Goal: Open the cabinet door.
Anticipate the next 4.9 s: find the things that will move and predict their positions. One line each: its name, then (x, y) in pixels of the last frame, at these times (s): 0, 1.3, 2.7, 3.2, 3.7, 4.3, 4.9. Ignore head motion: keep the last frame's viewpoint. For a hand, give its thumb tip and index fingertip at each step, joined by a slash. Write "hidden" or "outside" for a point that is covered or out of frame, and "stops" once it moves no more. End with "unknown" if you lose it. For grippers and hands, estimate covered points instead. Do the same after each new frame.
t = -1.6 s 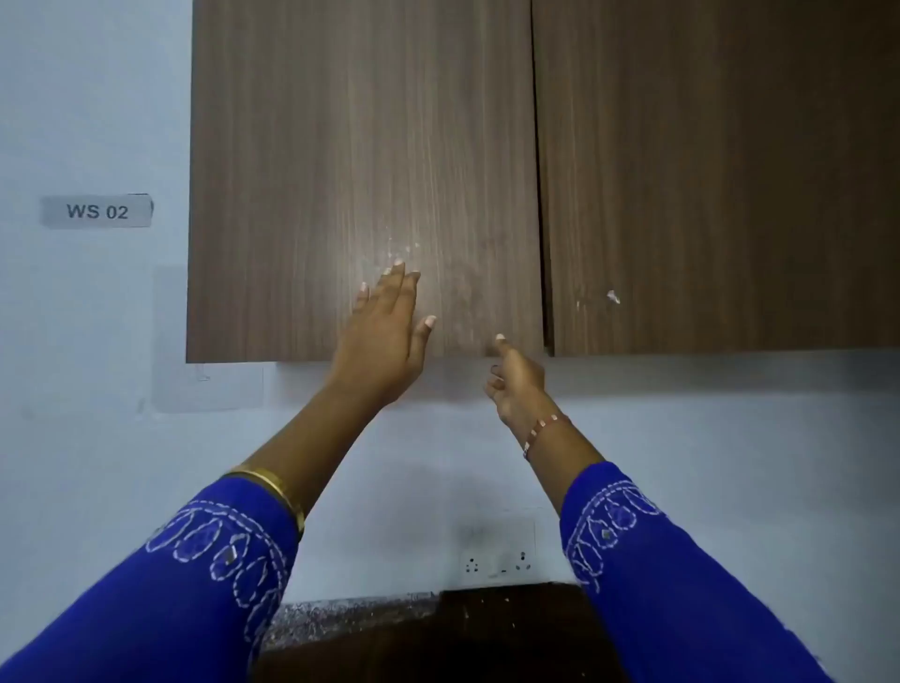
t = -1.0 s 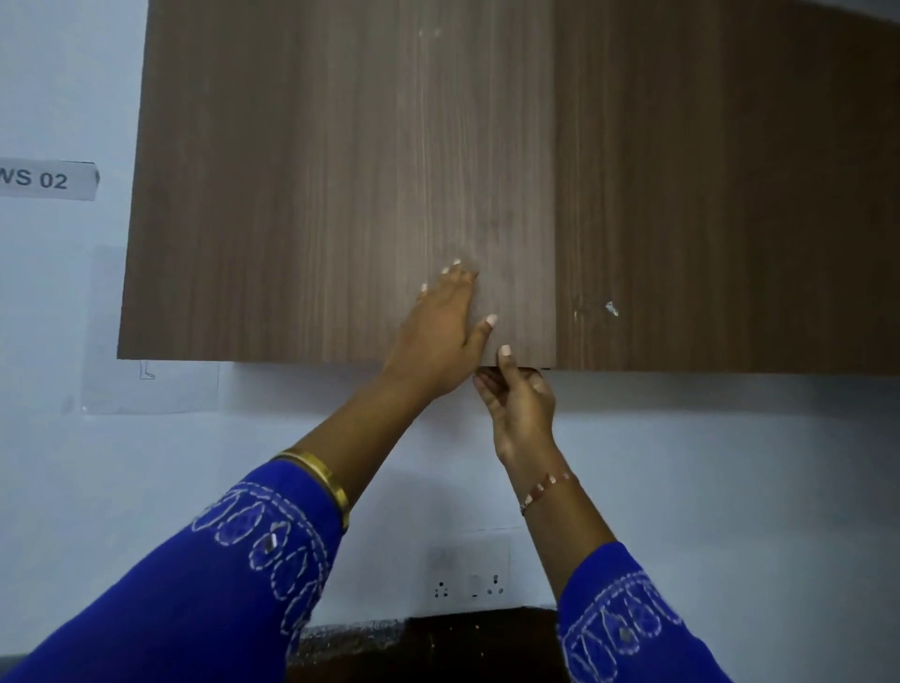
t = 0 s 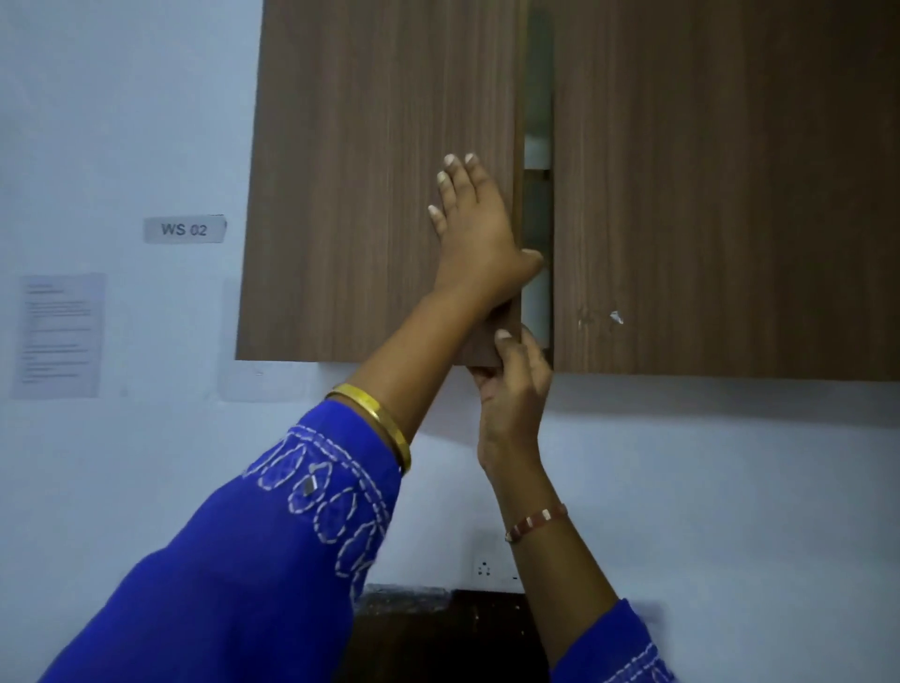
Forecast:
wooden cabinet door hinged on its left: (382, 180) outside (67, 170) stops
wooden cabinet door hinged on its right: (724, 186) (724, 186) (724, 186) (724, 186) (671, 208) (697, 205) (843, 137)
left hand: (527, 257)/(462, 155) outside (407, 234)/(404, 179) (520, 295)/(517, 263) (554, 311)/(559, 288) (607, 264)/(591, 262) (852, 189)/(839, 190)
right hand: (489, 332)/(490, 303) outside (455, 332)/(479, 277) (574, 363)/(595, 314) (579, 376)/(579, 309) (603, 364)/(637, 298) (812, 344)/(888, 269)

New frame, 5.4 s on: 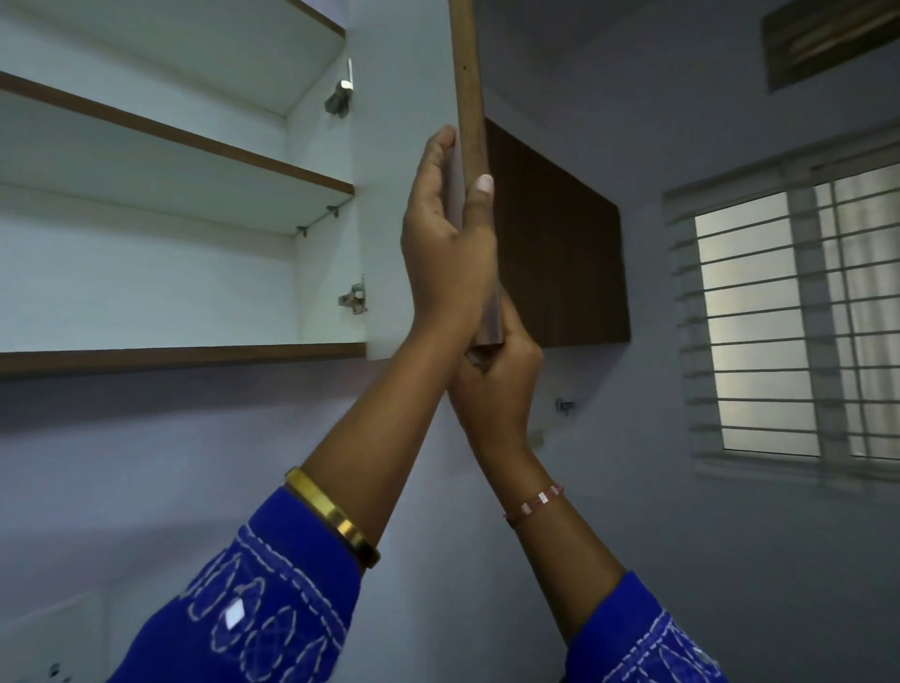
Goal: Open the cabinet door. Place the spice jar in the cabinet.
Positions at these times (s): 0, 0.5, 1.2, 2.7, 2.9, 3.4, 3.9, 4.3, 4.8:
wooden cabinet door hinged on its right: (415, 162) (483, 192) (486, 225) hidden hidden hidden hidden hidden hidden
left hand: (477, 177)/(437, 132) (632, 241)/(597, 178) (641, 258)/(613, 203) outside outside unknown
right hand: (442, 317)/(470, 276) (574, 323)/(589, 303) (593, 326)/(599, 319) outside outside outside unknown

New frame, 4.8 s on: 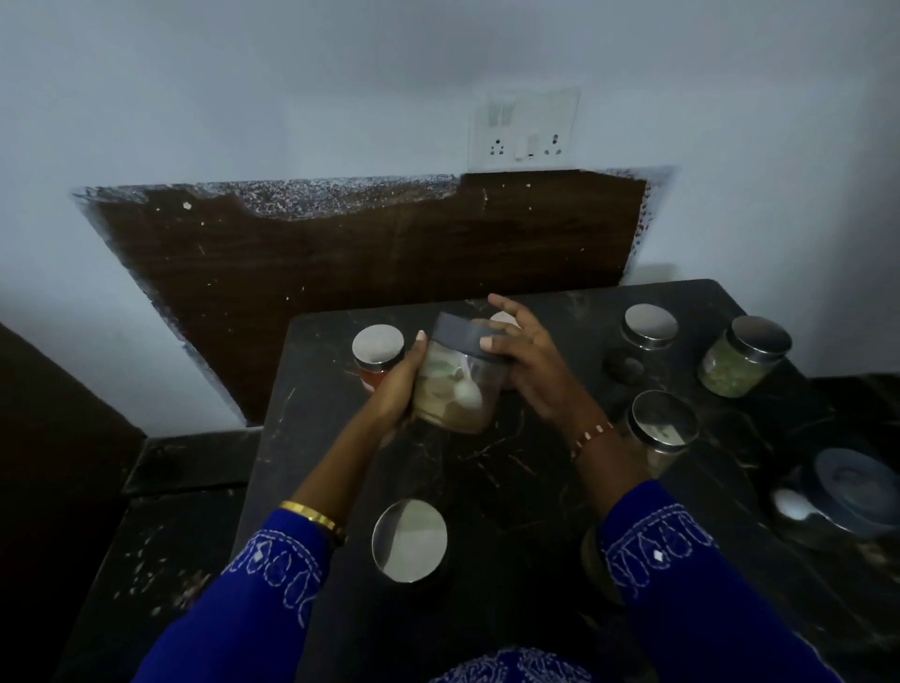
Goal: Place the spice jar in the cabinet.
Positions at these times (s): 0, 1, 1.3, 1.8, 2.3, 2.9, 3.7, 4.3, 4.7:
grey-lidded garam masala jar: (461, 373) (484, 274) (463, 158) outside outside outside outside stops
left hand: (424, 336)/(456, 347) (453, 261)/(474, 273) (428, 138)/(455, 149) outside outside outside outside (226, 119)/(240, 83) (300, 331)/(305, 317)
right hand: (477, 341)/(483, 298) (522, 250)/(492, 256) (485, 134)/(465, 144) outside outside outside outside (337, 188)/(331, 165) (363, 367)/(374, 315)

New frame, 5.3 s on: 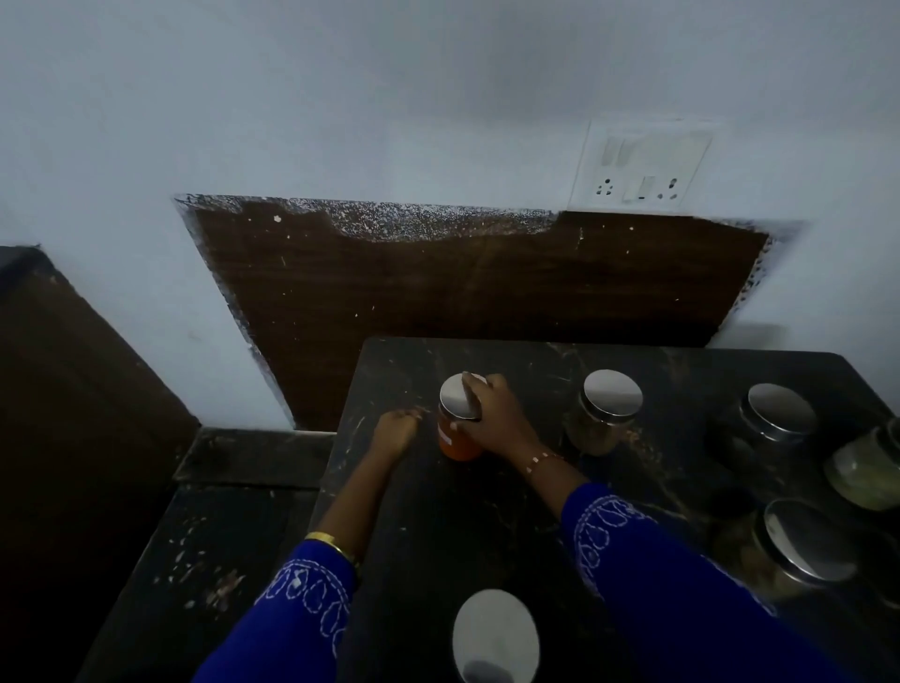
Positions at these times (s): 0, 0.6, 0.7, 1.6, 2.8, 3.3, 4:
steel-lidded red chilli powder jar: (460, 418) (536, 375) (548, 364) hidden outside outside hidden
left hand: (413, 418)/(431, 422) (492, 352)/(517, 354) (507, 344)/(527, 348) unknown
right hand: (450, 423)/(466, 372) (555, 325)/(543, 310) (569, 314)/(559, 301) unknown

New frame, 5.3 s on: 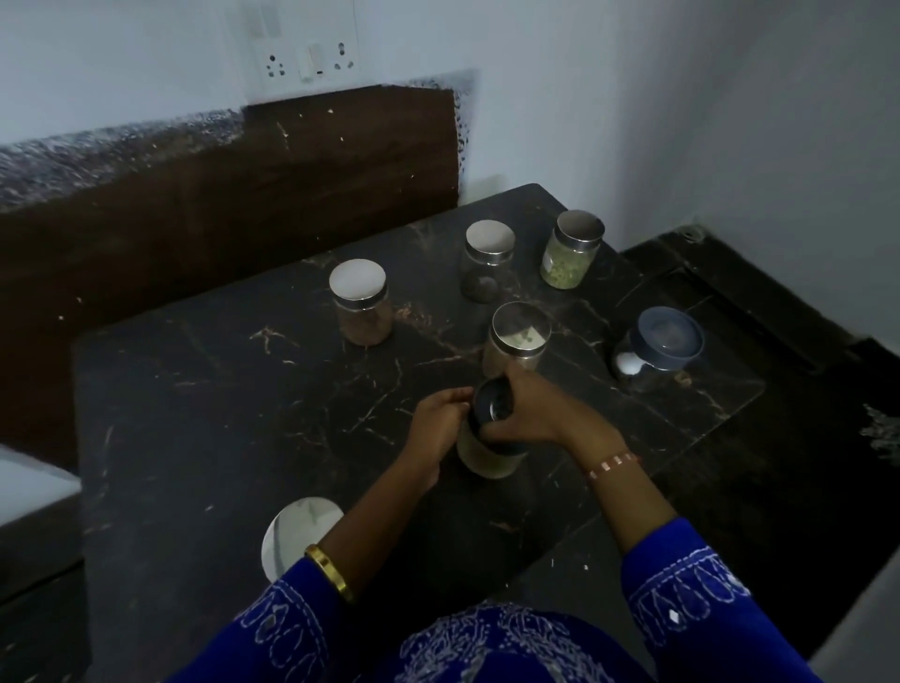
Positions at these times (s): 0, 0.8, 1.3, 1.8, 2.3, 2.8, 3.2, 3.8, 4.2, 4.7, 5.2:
grey-lidded coriander powder jar: (491, 428) (335, 245) (349, 185) (319, 112) hidden hidden hidden hidden hidden hidden hidden
left hand: (466, 414)/(485, 394) (363, 271)/(297, 222) (289, 225)/(334, 209) (303, 157)/(253, 98) unknown
right hand: (478, 433)/(490, 373) (341, 201)/(373, 153) (390, 99)/(318, 125) (346, 50)/(316, 52) unknown

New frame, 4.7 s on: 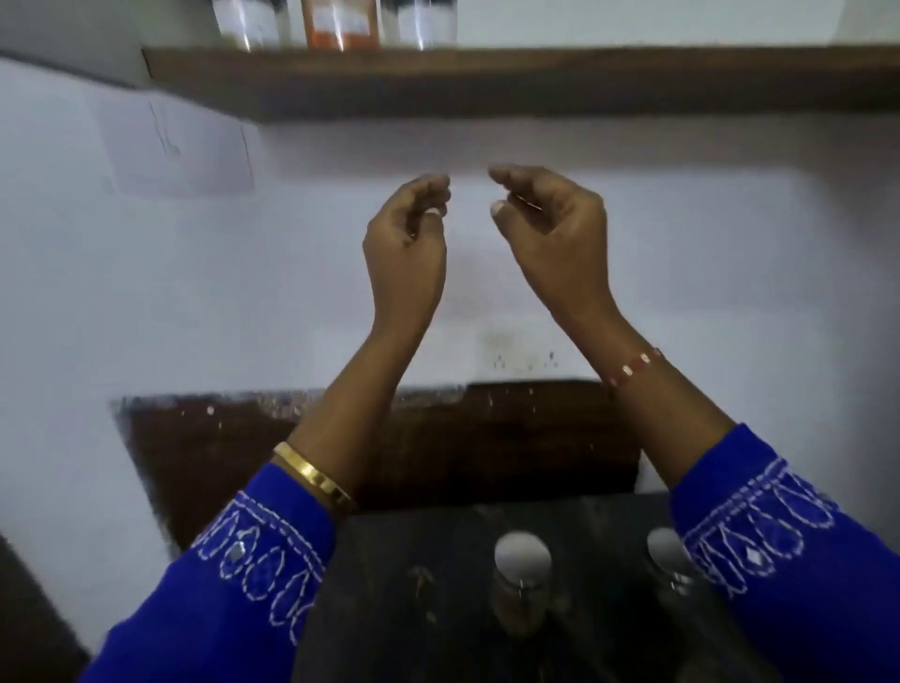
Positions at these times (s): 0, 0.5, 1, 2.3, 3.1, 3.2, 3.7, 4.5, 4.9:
steel-lidded cinnamon jar: (522, 582) (522, 582) (518, 587) (464, 538) (484, 133) (491, 10) outside outside outside
left hand: (428, 211)/(440, 181) (489, 505)/(496, 481) (475, 596)/(482, 585) (444, 493)/(473, 486) (436, 126)/(423, 105) (438, 18)/(437, 9) outside (431, 21)/(453, 21) (430, 17)/(448, 16)
right hand: (497, 203)/(497, 168) (529, 545)/(536, 510) (506, 598)/(514, 533) (500, 521)/(485, 519) (487, 169)/(509, 142) (488, 73)/(518, 40) outside (506, 29)/(522, 36) (500, 44)/(511, 51)

